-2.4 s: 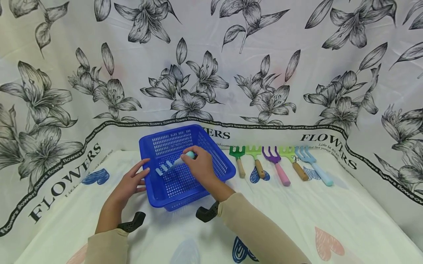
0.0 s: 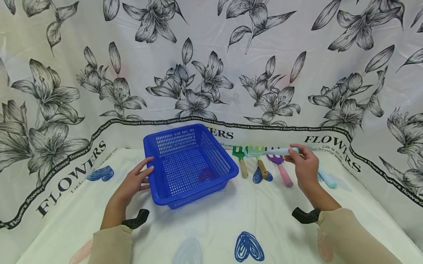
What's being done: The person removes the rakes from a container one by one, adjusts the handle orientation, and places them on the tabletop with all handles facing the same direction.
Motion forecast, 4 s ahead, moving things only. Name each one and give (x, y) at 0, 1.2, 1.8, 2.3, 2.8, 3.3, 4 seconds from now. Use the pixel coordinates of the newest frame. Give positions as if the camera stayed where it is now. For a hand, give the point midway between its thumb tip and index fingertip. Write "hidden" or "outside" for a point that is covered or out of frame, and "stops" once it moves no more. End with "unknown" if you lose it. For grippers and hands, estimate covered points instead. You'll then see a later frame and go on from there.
light blue toy rake: (272, 152) (329, 155) (340, 163) (346, 169) (347, 174) (346, 178) (345, 180)
right hand: (286, 147) (346, 153) (358, 159) (366, 168) (369, 186) (368, 196) (365, 195)

